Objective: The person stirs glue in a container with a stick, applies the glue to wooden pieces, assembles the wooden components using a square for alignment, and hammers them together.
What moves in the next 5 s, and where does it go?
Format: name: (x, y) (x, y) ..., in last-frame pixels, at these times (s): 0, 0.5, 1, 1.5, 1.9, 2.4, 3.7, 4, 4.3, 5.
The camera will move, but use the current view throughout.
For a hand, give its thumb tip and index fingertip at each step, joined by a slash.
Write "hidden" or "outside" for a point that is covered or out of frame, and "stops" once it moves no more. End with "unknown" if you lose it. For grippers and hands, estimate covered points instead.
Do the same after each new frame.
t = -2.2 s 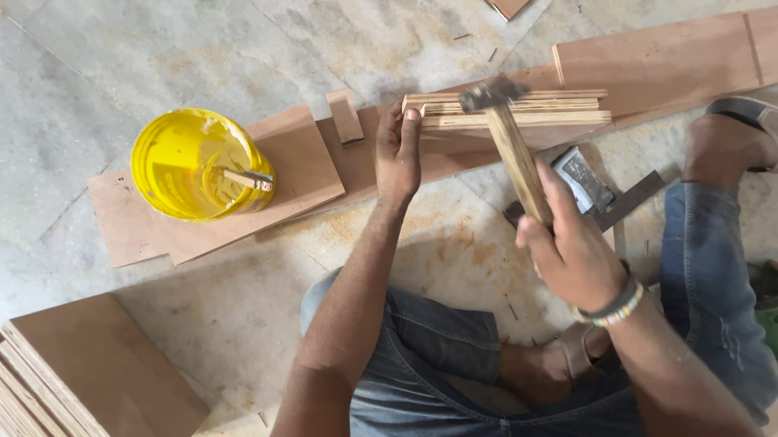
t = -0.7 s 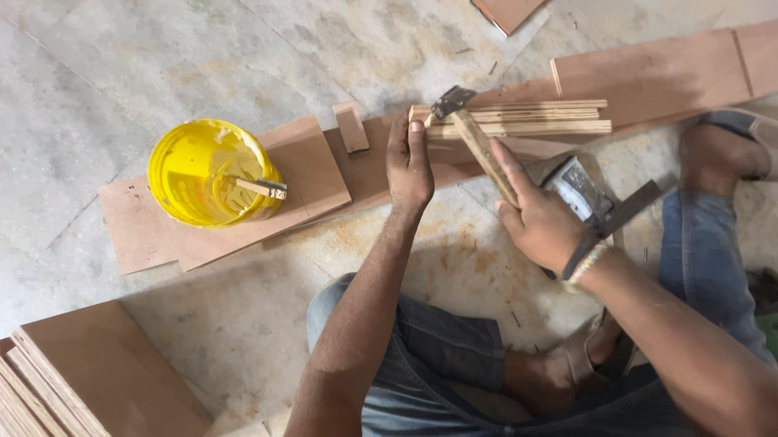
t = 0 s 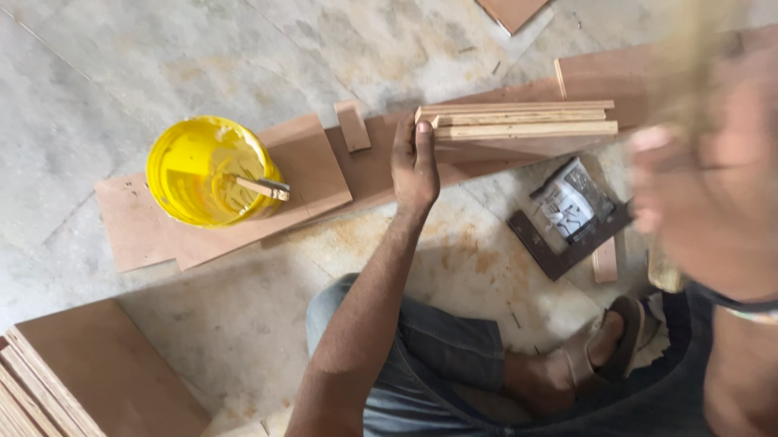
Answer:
wooden-handled hammer: (683, 85) (546, 162) (532, 186) (584, 202) (608, 205) (579, 242) (495, 257) stops
pencil-marked plywood stack: (517, 125) (510, 127) (512, 129) (511, 140) (505, 145) (486, 146) (464, 148) (458, 141) (468, 140) (461, 129)
left hand: (420, 121)/(421, 106) (420, 124)/(417, 111) (430, 128)/(417, 117) (432, 140)/(417, 123) (428, 137)/(414, 117) (411, 123)/(404, 100) (471, 195)/(444, 126) (459, 198)/(453, 127) (470, 192)/(460, 124) (466, 186)/(455, 127)
right hand: (605, 148)/(622, 106) (547, 198)/(549, 167) (528, 224)/(526, 187) (575, 228)/(574, 214) (593, 229)/(590, 203) (565, 249)/(565, 240) (497, 206)/(514, 152) (509, 191)/(507, 140) (556, 166)/(552, 150) (528, 205)/(535, 204)

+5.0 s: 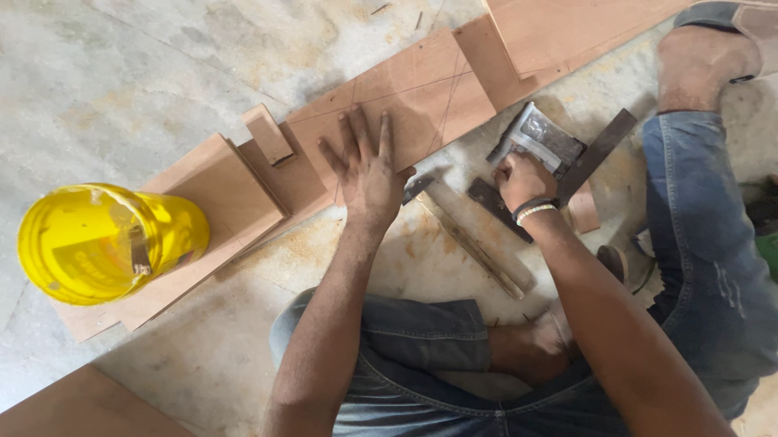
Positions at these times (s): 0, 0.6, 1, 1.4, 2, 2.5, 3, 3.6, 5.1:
wooden-handled hammer: (462, 235) (462, 235) (462, 235) (462, 235) (462, 235) (462, 235) (453, 241) (438, 228) (432, 221)
pencil-marked plywood stack: (389, 112) (393, 104) (393, 101) (391, 109) (370, 115) stops
small metal nail: hidden hidden hidden hidden (448, 190) (444, 182) (345, 154) (338, 158) hidden
left hand: (412, 172)/(382, 112) (412, 165)/(390, 110) (389, 131)/(371, 111) (327, 119)/(283, 107) (446, 205)/(444, 195) (439, 182)/(445, 176) (340, 157)/(343, 152) (335, 159)/(337, 153) (297, 135)/(281, 138)
right hand: (496, 171)/(504, 168) (515, 187)/(515, 170) (507, 190)/(516, 185) (507, 187)/(512, 186) (458, 192)/(463, 179) (457, 192)/(455, 188) (446, 249)/(454, 241) (428, 249)/(427, 237) (432, 251)/(426, 215)

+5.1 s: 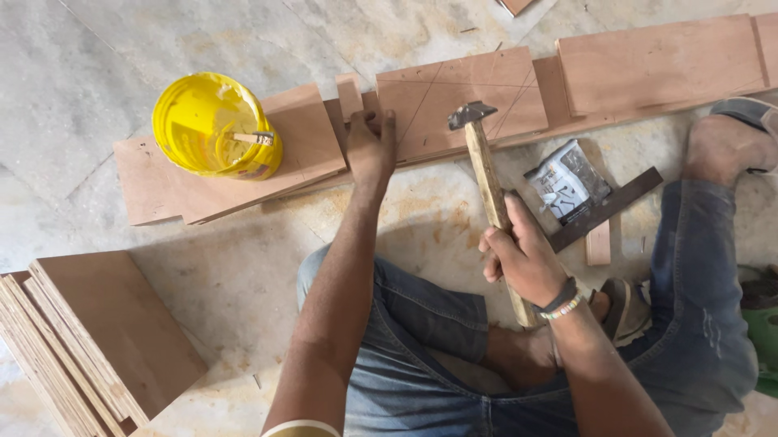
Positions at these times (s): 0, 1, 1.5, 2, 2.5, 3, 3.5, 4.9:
wooden-handled hammer: (495, 206) (475, 194) (480, 187) (478, 166) (522, 121) (635, 115) (642, 160) (496, 254)
pencil-marked plywood stack: (462, 104) (456, 92) (451, 93) (453, 93) (452, 90) (457, 92) (455, 96) (474, 101)
left hand: (389, 110)/(370, 110) (398, 105)/(373, 100) (395, 98)/(369, 93) (394, 97)/(374, 98) (395, 100)/(373, 99) (399, 99)/(380, 100) (399, 100)/(381, 100) (405, 116)/(378, 110)
right hand: (490, 230)/(490, 200) (472, 206)/(481, 166) (470, 204)/(481, 163) (479, 204)/(493, 177) (514, 192)/(525, 173) (534, 190)/(563, 155) (525, 199)/(536, 178) (532, 215)/(533, 205)

